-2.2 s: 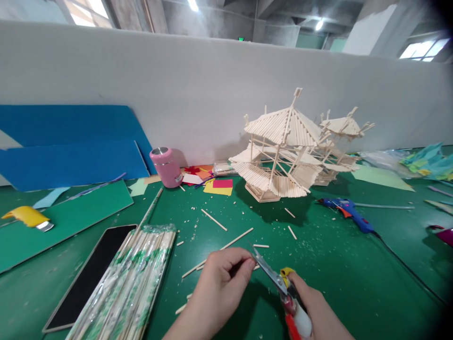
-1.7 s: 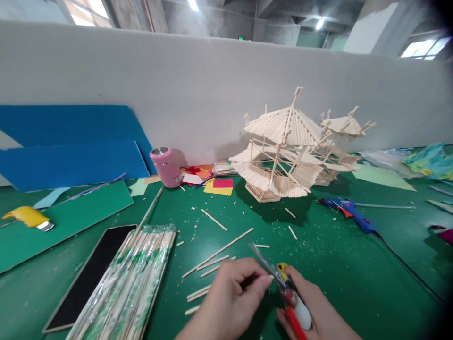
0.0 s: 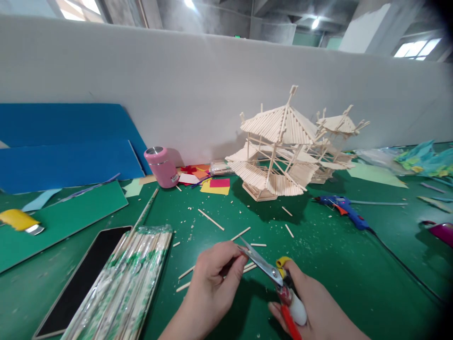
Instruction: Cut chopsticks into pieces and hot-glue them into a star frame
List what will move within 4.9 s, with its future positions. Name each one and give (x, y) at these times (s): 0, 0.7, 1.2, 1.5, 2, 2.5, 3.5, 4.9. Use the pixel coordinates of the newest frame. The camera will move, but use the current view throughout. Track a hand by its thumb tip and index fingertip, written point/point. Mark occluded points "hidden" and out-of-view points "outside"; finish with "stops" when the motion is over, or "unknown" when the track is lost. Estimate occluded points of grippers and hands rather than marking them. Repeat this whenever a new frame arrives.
red and yellow handled scissors: (286, 294) (289, 282) (289, 286) (288, 287) (288, 293) (286, 295) (282, 291) (336, 281)
long trimmed chopstick piece: hidden (229, 264) (221, 267) (217, 269) (209, 273) (208, 274) (200, 282) (220, 307)
left hand: (244, 256)/(249, 271) (247, 253)/(253, 258) (246, 254)/(257, 259) (246, 255)/(257, 259) (245, 256)/(254, 264) (245, 254)/(248, 269) (244, 261)/(253, 258) (256, 293)/(265, 289)
right hand: (276, 307)/(280, 284) (276, 297)/(279, 275) (279, 303)/(284, 277) (279, 305)/(283, 277) (277, 310)/(282, 286) (276, 303)/(280, 288) (273, 304)/(274, 291) (340, 299)/(336, 268)

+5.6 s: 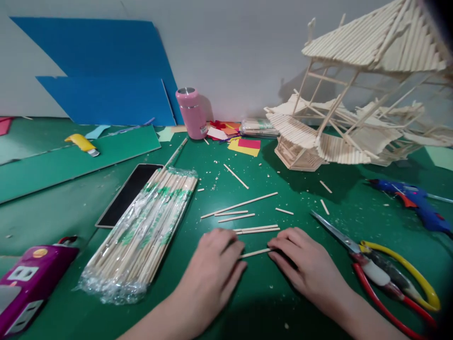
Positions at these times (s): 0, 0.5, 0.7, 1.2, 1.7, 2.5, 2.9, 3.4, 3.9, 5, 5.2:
long trimmed chopstick piece: (244, 255) (240, 243) (241, 238) (246, 236) (243, 237) (242, 237) (242, 233) (244, 232) stops
short chopstick piece: (222, 231) (222, 231) (222, 231) (222, 231) (222, 231) (222, 231) (223, 229) (225, 229) (228, 230) (232, 226) (231, 227)
short chopstick piece: (223, 235) (223, 235) (223, 235) (223, 235) (223, 235) (222, 234) (224, 233) (226, 232) (228, 232) (232, 229) (231, 230)
left hand: (242, 264)/(250, 253) (210, 248)/(208, 249) (211, 244)/(206, 242) (207, 244)/(203, 236) (206, 243)/(204, 234) (206, 240)/(209, 232) (208, 241)/(209, 230) (212, 246)/(213, 226) (221, 242)/(228, 229) (232, 238)/(237, 225) (232, 238)/(237, 226)
right hand: (276, 253)/(268, 250) (278, 240)/(273, 241) (279, 238)/(276, 236) (282, 239)/(283, 236) (280, 242)/(281, 240) (281, 242)/(281, 238) (284, 235)/(280, 230) (288, 233)/(281, 227) (285, 234)/(279, 229) (290, 234)/(277, 223) (289, 234)/(277, 222)

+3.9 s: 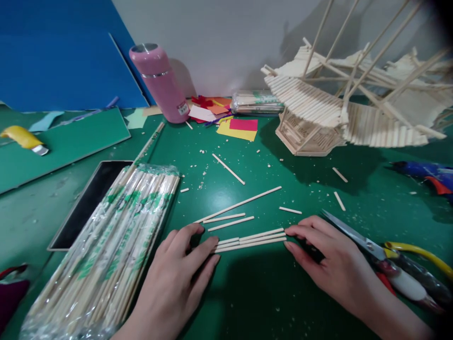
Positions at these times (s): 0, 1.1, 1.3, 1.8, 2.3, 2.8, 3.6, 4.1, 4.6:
left hand: (213, 259)/(221, 242) (226, 253)/(231, 237) (226, 253)/(231, 237) (226, 251)/(232, 238) (197, 264)/(196, 238) (189, 264)/(193, 245) (189, 261)/(193, 243) unknown
right hand: (293, 244)/(284, 236) (299, 244)/(282, 230) (299, 244)/(282, 229) (298, 244)/(282, 231) (289, 250)/(283, 228) (284, 253)/(278, 232) (293, 240)/(280, 223) stops

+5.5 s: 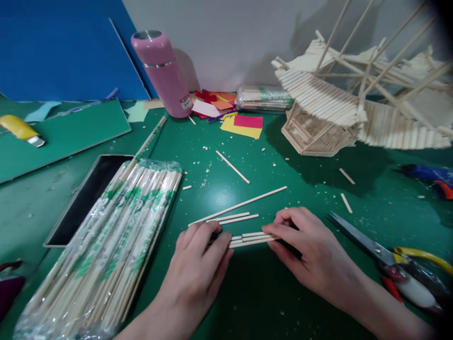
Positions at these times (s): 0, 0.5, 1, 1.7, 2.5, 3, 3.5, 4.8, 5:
red and yellow handled scissors: (406, 278) (406, 278) (406, 278) (406, 278) (406, 278) (406, 278) (428, 289) (398, 248) (398, 248)
short chopstick piece: (228, 239) (229, 239) (229, 238) (226, 239) (216, 239) stops
short chopstick piece: (228, 243) (229, 243) (229, 242) (226, 243) (217, 245) stops
left hand: (226, 249)/(234, 239) (225, 248)/(234, 238) (225, 249)/(235, 240) (225, 251)/(231, 230) (197, 263)/(199, 240) (196, 267)/(196, 238) (274, 322)/(279, 275) outside/(276, 328) outside/(276, 338)
right hand: (276, 242)/(262, 235) (277, 241)/(264, 238) (276, 240)/(262, 237) (278, 245)/(264, 225) (297, 243)/(285, 227) (303, 238)/(290, 220) (428, 290)/(416, 255) (306, 240)/(290, 228) (329, 215)/(321, 197)

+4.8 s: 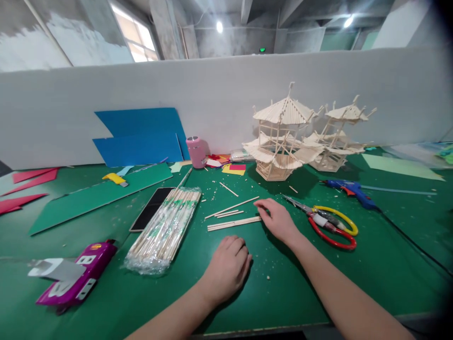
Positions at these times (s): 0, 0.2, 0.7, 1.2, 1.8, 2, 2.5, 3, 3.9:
short chopstick piece: (247, 219) (247, 219) (247, 219) (247, 219) (239, 221) (240, 221) (241, 221) (243, 220) (250, 206)
short chopstick piece: (248, 221) (248, 221) (248, 221) (248, 221) (239, 223) (240, 224) (242, 225) (243, 224) (254, 210)
long bare chopstick: (232, 208) (232, 208) (232, 208) (232, 208) (235, 205) (236, 202) (232, 192) stops
short chopstick piece: (226, 213) (226, 213) (226, 213) (226, 213) (226, 213) (229, 207) (228, 195) stops
short chopstick piece: (230, 214) (230, 214) (230, 214) (230, 214) (230, 214) (233, 207) (232, 197) stops
left hand: (250, 256)/(251, 255) (249, 256)/(250, 257) (247, 253)/(250, 252) (249, 253)/(254, 245) (231, 210)/(231, 212) (233, 205)/(232, 212) (232, 196)/(233, 198) (234, 228)/(234, 233) (230, 218)/(231, 222)
right hand: (260, 208)/(254, 205) (270, 197)/(268, 192) (271, 196)/(268, 191) (262, 205)/(256, 199) (251, 220)/(244, 217) (251, 218)/(244, 216) (250, 219)/(245, 220) (250, 221)/(249, 225) (253, 205)/(254, 208)

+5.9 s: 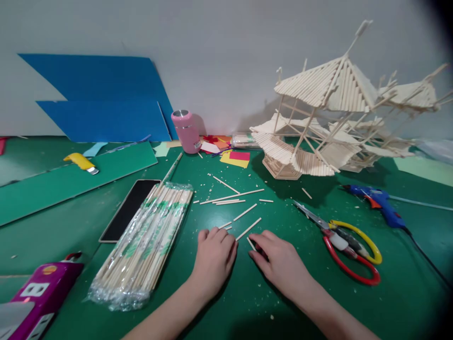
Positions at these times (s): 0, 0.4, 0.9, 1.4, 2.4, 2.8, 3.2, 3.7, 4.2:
short chopstick piece: (254, 248) (249, 251) (244, 251) (244, 251) (242, 265) stops
left hand: (235, 242)/(234, 248) (238, 248)/(238, 245) (235, 246)/(238, 247) (234, 246)/(237, 247) (234, 247)/(237, 249) (216, 228)/(221, 221) (221, 231)/(223, 228) (225, 239)/(226, 240) (218, 229)/(219, 227)
right hand: (255, 250)/(248, 242) (249, 252)/(249, 254) (245, 252)/(247, 255) (245, 252)/(246, 255) (239, 254)/(237, 250) (258, 228)/(254, 222) (248, 213)/(244, 216) (249, 212)/(246, 213) (249, 219)/(247, 223)

